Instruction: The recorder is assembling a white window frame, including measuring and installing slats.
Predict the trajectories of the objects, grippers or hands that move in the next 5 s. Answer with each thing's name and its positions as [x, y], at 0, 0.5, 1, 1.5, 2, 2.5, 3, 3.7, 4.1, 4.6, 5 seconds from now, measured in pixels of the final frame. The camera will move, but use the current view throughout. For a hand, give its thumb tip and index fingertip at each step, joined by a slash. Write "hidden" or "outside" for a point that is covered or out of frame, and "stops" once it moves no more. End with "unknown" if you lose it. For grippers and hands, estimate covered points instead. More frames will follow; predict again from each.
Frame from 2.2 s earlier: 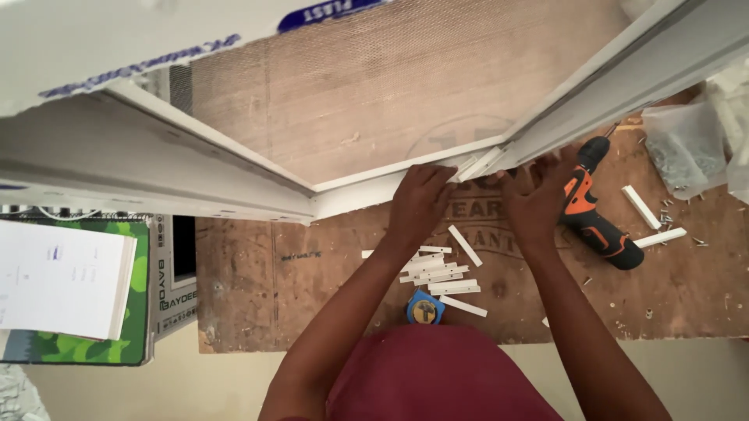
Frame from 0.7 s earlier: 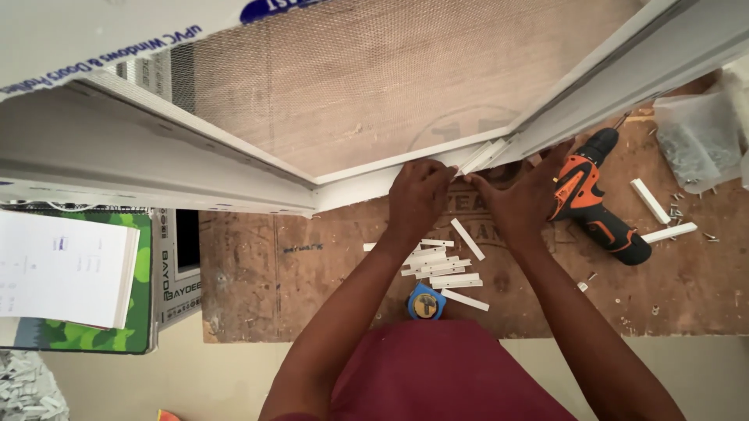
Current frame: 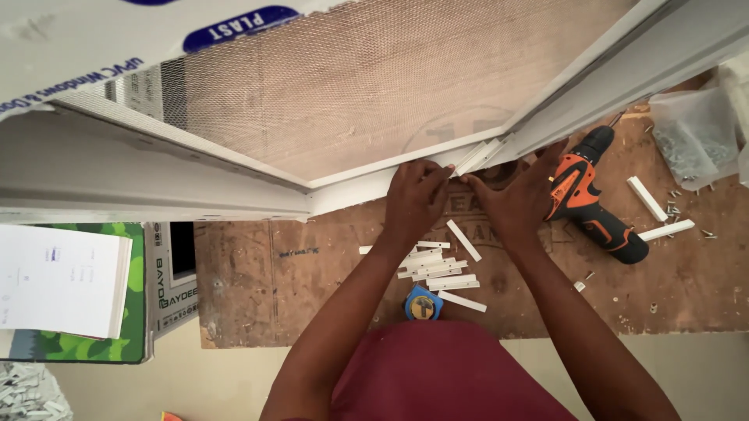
small metal screw: hidden hidden hidden hidden hidden hidden hidden [673, 202] [655, 145] [618, 115] [615, 114]
right hand: [464, 178]/[567, 139] [463, 179]/[566, 143] [480, 180]/[567, 139] [583, 266]/[617, 247] [588, 285]/[593, 277] [714, 254]/[721, 246] [703, 242]/[707, 235] [679, 200]/[679, 197] [662, 145]/[658, 143] [629, 108]/[621, 102] [623, 102]/[622, 97]

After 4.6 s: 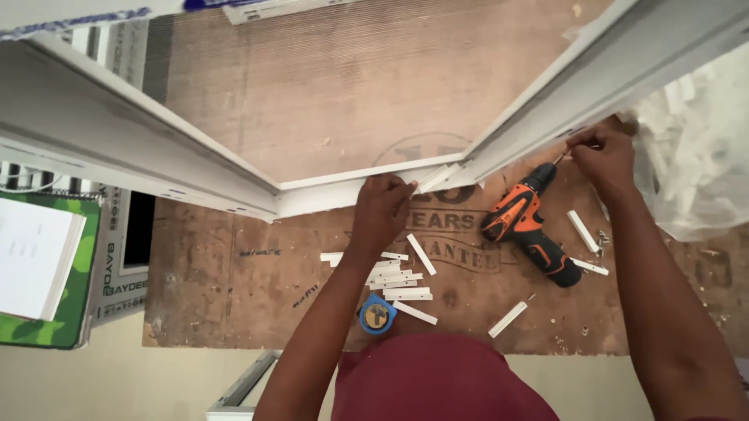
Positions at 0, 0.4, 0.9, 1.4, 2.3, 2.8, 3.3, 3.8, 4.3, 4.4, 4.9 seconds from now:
orange and black cordless drill: [524, 223] [524, 223] [524, 223] [524, 223] [523, 239] [507, 273] [487, 205] [485, 196] [481, 193] [483, 195] [528, 228]
right hand: [578, 148]/[571, 142] [573, 142]/[573, 138] [576, 146]/[584, 135] [546, 238]/[558, 193] [514, 269]/[541, 210] [503, 310]/[529, 274] [473, 223]/[481, 189] [472, 212]/[484, 178] [470, 210]/[480, 174] [469, 210]/[480, 178] [512, 242]/[530, 212]

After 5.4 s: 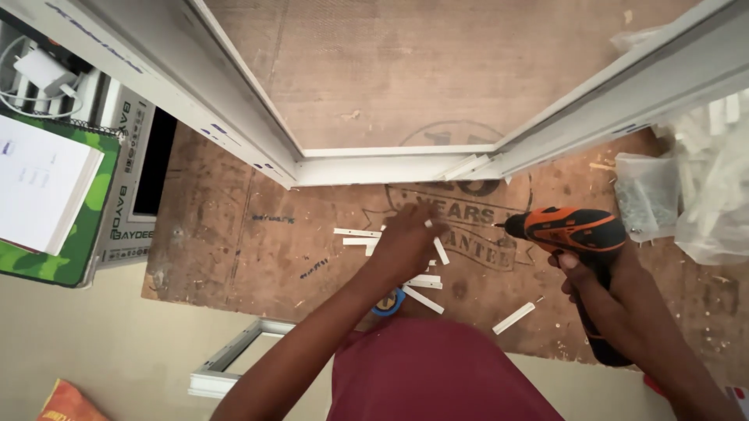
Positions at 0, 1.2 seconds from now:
short white plastic slat: [438, 243] [411, 199]
left hand: [431, 247]/[445, 224] [417, 205]/[404, 168]
right hand: [567, 260]/[583, 241] [557, 262]/[571, 250]

